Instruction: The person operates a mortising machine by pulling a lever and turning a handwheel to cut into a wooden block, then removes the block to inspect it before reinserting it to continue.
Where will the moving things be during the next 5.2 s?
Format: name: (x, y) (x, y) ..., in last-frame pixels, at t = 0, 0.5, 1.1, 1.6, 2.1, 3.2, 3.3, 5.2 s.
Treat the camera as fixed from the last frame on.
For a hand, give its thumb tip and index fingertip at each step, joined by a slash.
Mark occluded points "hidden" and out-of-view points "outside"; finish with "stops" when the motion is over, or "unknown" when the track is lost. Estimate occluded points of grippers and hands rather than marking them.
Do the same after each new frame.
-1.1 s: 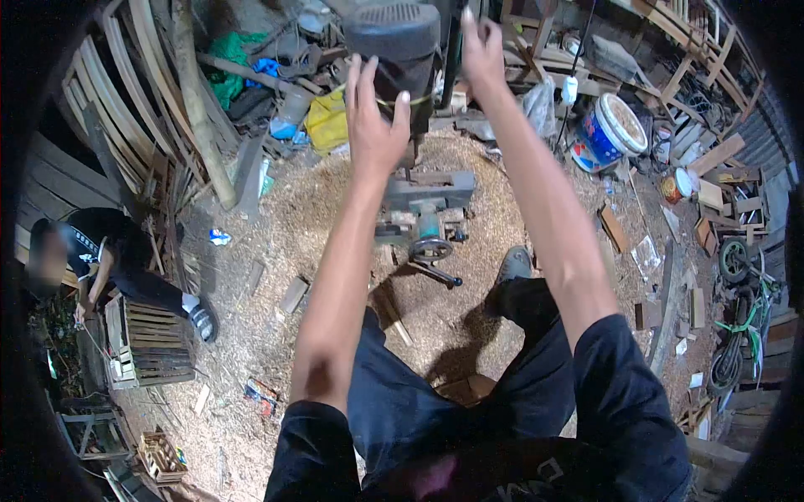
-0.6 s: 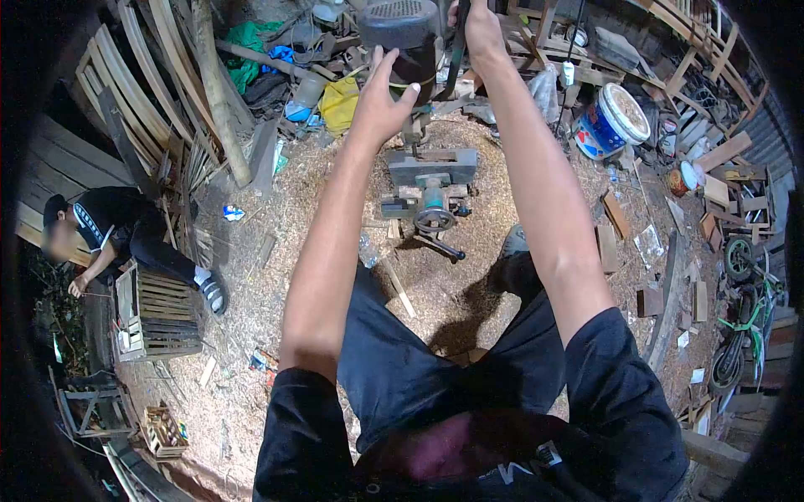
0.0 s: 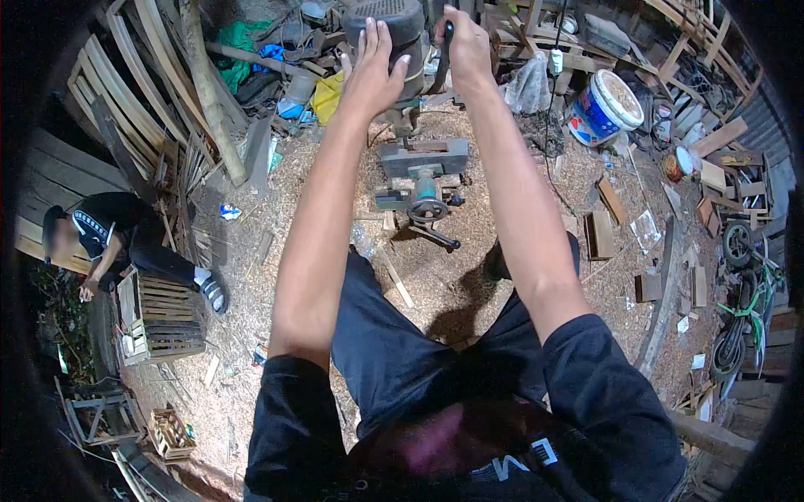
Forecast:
green feed lever with black grip: (443, 56) (445, 116) (443, 133) (443, 157) (441, 113) (438, 62) (438, 62) hidden
left hand: (405, 62)/(378, 23) (407, 72)/(383, 32) (422, 208)/(417, 198) (419, 200)/(413, 196) stops
right hand: (450, 11)/(435, 30) (455, 133)/(445, 151) (439, 170)/(451, 172) (438, 204)/(449, 190) (435, 128)/(442, 125) (453, 237)/(457, 246) (454, 236)/(461, 245) unknown

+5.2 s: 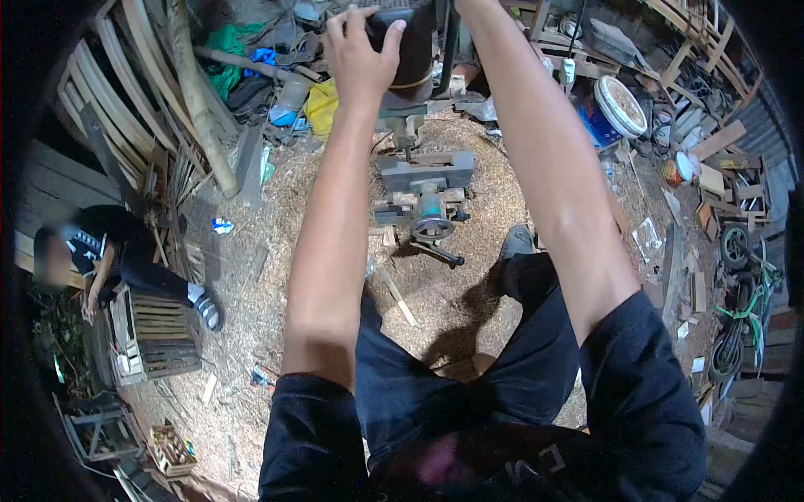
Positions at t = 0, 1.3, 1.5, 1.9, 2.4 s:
green feed lever with black grip: hidden (449, 168) (449, 173) (449, 123) (444, 58)

